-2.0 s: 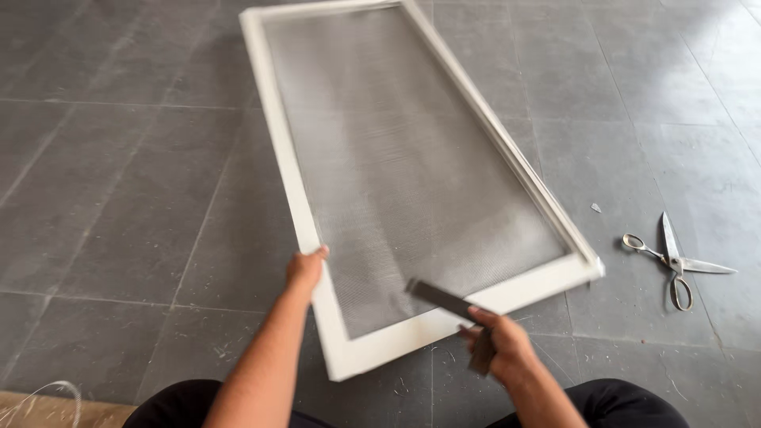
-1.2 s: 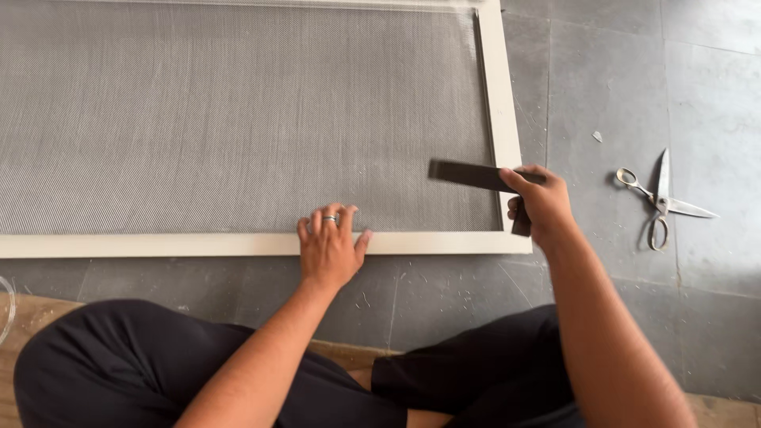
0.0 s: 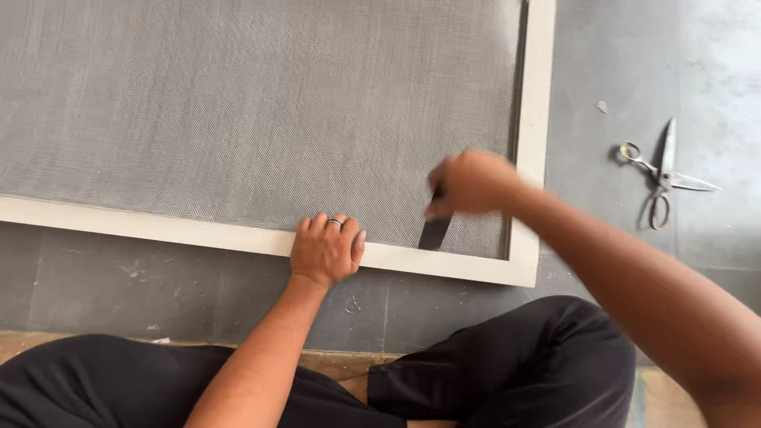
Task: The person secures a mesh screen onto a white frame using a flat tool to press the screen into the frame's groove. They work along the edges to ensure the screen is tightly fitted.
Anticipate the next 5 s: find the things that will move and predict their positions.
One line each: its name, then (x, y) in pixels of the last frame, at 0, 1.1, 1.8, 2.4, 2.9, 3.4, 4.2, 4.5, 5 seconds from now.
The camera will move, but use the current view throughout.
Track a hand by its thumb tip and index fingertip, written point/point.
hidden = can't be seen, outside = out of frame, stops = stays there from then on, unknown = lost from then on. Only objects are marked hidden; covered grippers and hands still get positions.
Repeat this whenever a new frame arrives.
dark L-shaped flat metal tool: (436, 222) (391, 208) (502, 154) (502, 150) (504, 152) (505, 157) (497, 162) (502, 164) (498, 176)
left hand: (361, 234)/(347, 234) (330, 219)/(328, 216) (406, 272)/(416, 233) (399, 271)/(405, 238) (417, 274)/(416, 244) (425, 279)/(424, 239) (382, 269)/(385, 239) (403, 277)/(399, 238) (366, 277)/(368, 229)
right hand: (424, 223)/(444, 207) (386, 215)/(403, 197) (517, 152)/(523, 164) (515, 148)/(521, 165) (518, 149)/(525, 168) (517, 155)/(523, 171) (508, 159)/(517, 174) (515, 163)/(523, 176) (511, 171)/(520, 184)

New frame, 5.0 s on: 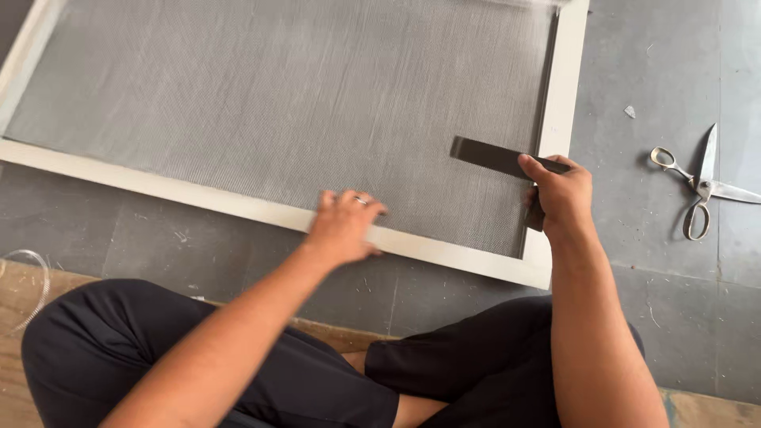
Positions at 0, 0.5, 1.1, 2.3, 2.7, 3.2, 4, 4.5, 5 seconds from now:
dark L-shaped flat metal tool: (509, 162) (487, 167) (436, 168) (311, 189) (347, 194) (306, 165) (316, 191) (388, 184) (299, 167)
left hand: (379, 256)/(383, 210) (356, 255)/(358, 221) (328, 239)/(324, 207) (286, 183)/(256, 166) (287, 183)/(255, 166) (243, 180)/(198, 177) (240, 184)/(201, 176) (262, 191)/(217, 181) (237, 179)/(193, 173)
right hand: (521, 156)/(531, 170) (497, 163)/(508, 174) (443, 163)/(456, 171) (309, 187)/(321, 171) (345, 191)/(356, 179) (304, 157)/(320, 151) (313, 186)/(327, 172) (389, 178)/(404, 171) (293, 160)/(310, 151)

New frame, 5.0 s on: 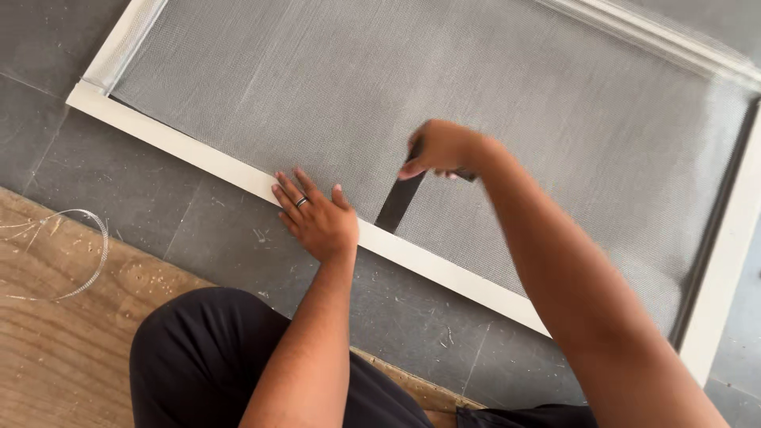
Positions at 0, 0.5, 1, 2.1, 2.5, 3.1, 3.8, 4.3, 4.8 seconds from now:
dark L-shaped flat metal tool: (404, 190) (422, 201) (442, 214) (420, 238) (461, 213) (579, 231) (669, 218) (669, 219) (675, 230)
left hand: (337, 188)/(294, 172) (333, 185)/(296, 166) (330, 185)/(293, 166) (394, 223)/(384, 184) (400, 210)/(383, 179) (446, 279)/(441, 238) (457, 281)/(467, 229) (519, 309)/(523, 274) (544, 323)/(552, 284)
right hand: (402, 183)/(417, 176) (395, 191)/(400, 176) (432, 214)/(443, 204) (419, 211)/(425, 193) (472, 207)/(482, 200) (597, 237)/(605, 236) (688, 220)/(691, 235) (686, 218)/(690, 234) (693, 231)/(698, 243)

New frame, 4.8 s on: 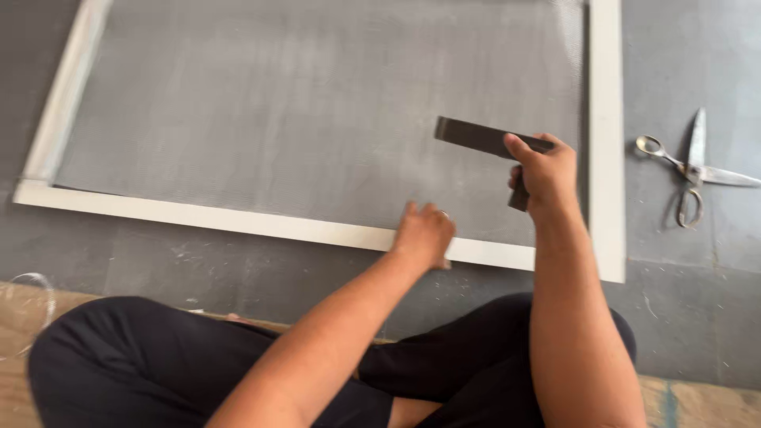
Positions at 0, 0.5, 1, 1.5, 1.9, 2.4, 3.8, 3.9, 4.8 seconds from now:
dark L-shaped flat metal tool: (495, 143) (488, 156) (472, 195) (398, 189) (290, 130) (316, 166) (237, 180) (237, 178) (238, 163)
left hand: (443, 268)/(442, 230) (372, 264)/(365, 224) (346, 255)/(339, 219) (266, 239)/(257, 217) (263, 231)/(255, 208) (265, 208)/(248, 185) (179, 189)/(141, 182) (180, 188)/(143, 180) (174, 196)/(134, 187)
right hand: (507, 138)/(518, 148) (501, 151)/(511, 162) (483, 196)/(494, 202) (419, 201)/(426, 197) (301, 113)/(320, 120) (311, 149)/(332, 147) (213, 174)/(239, 153) (211, 186)/(232, 173) (216, 151)/(240, 150)

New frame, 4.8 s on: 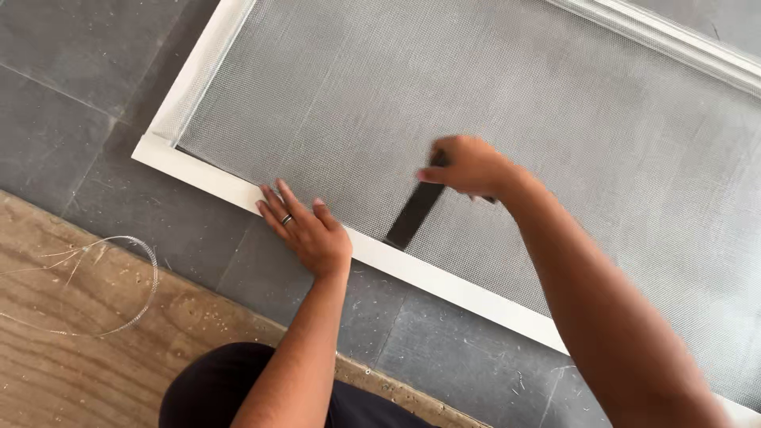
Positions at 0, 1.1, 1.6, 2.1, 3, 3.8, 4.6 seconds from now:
dark L-shaped flat metal tool: (422, 200) (334, 162) (283, 176) (268, 160) (270, 131) (218, 138) (237, 125)
left hand: (317, 201)/(277, 183) (255, 176)/(209, 166) (245, 180)/(205, 167) (242, 189)/(206, 171) (247, 186)/(207, 174) stops
right hand: (404, 181)/(423, 182) (320, 143)/(342, 142) (273, 140)/(287, 114) (258, 137)/(276, 123) (273, 100)/(288, 102) (217, 108)/(236, 93) (231, 99)/(252, 99)

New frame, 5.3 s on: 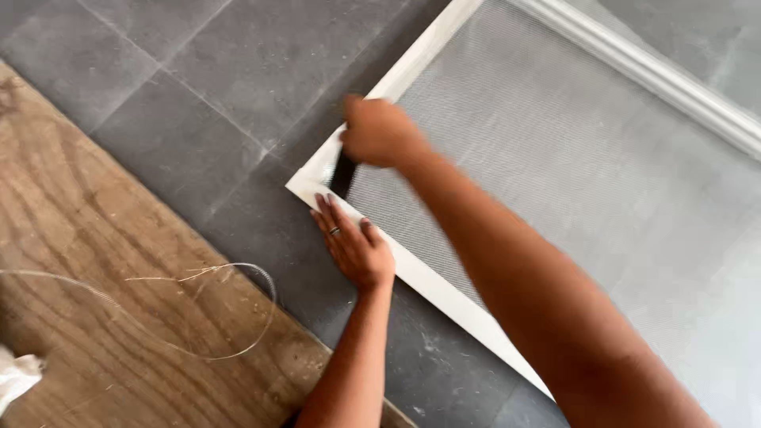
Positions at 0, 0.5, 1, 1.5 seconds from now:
dark L-shaped flat metal tool: (346, 166) (543, 297) outside outside
left hand: (364, 224)/(328, 199) (356, 216)/(324, 191) (532, 332)/(541, 301) (516, 361)/(504, 302)
right hand: (338, 139)/(354, 126) (564, 288)/(571, 293) outside outside

